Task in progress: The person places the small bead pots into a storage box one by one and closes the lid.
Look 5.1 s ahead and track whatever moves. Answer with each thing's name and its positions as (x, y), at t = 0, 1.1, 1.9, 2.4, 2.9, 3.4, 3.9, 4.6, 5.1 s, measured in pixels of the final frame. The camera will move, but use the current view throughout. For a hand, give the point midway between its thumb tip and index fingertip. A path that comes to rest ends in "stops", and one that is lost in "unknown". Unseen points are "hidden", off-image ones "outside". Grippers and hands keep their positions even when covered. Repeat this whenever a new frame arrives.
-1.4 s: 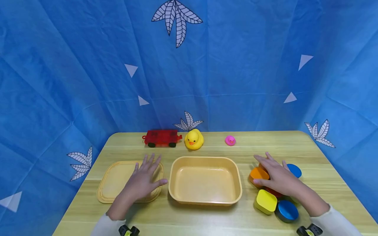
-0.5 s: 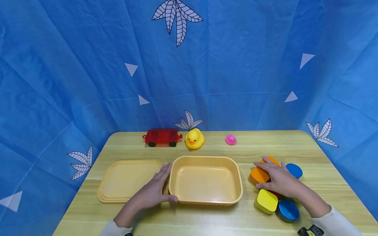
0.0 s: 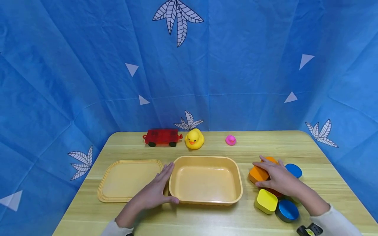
orange square bead pot: (258, 175) (237, 161) (204, 167) (190, 170) (185, 172) stops
right hand: (254, 173) (233, 160) (203, 166) (191, 169) (185, 170) (184, 170) (186, 169) (197, 168) (210, 169)

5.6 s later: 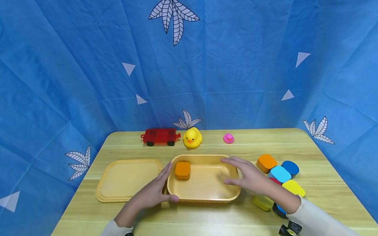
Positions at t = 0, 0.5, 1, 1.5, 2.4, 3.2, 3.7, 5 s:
yellow square bead pot: (263, 202) (263, 202) (263, 202) (264, 199) (262, 191) (246, 173) (228, 169) (201, 170)
right hand: (223, 169) (241, 174) (254, 186) (258, 196) (257, 189) (240, 172) (225, 168) (201, 169)

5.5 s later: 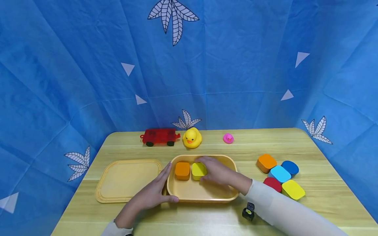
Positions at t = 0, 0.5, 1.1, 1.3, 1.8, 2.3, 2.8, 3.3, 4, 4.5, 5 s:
right hand: (199, 170) (200, 169) (208, 166) (210, 166) (219, 165) (230, 163) (243, 161) (259, 159) stops

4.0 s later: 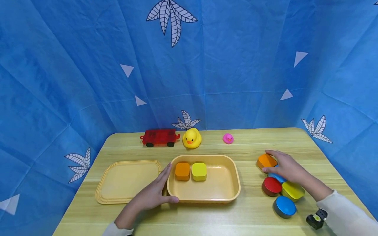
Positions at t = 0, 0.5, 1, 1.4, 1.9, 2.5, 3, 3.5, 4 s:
orange square bead pot: (266, 163) (266, 162) (264, 160) (260, 159) (253, 158) (244, 158) (229, 160) (216, 166) (213, 170)
right hand: (263, 160) (263, 160) (261, 158) (256, 157) (251, 157) (242, 156) (228, 158) (216, 164) (212, 168)

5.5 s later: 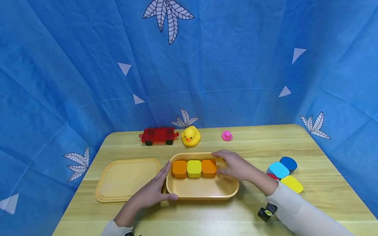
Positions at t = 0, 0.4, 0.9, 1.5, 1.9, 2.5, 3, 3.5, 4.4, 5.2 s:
red round bead pot: (272, 176) (272, 176) (272, 176) (272, 176) (272, 176) (269, 183) (260, 174) (245, 165) (225, 163) (223, 167)
right hand: (215, 162) (224, 160) (241, 162) (261, 174) (266, 180) (265, 180) (258, 172) (245, 164) (225, 161) (221, 167)

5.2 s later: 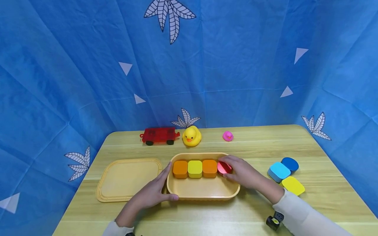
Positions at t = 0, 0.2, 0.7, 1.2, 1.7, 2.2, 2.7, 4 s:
right hand: (222, 167) (221, 167) (220, 166) (222, 166) (232, 163) (253, 160) (275, 158) (285, 164)

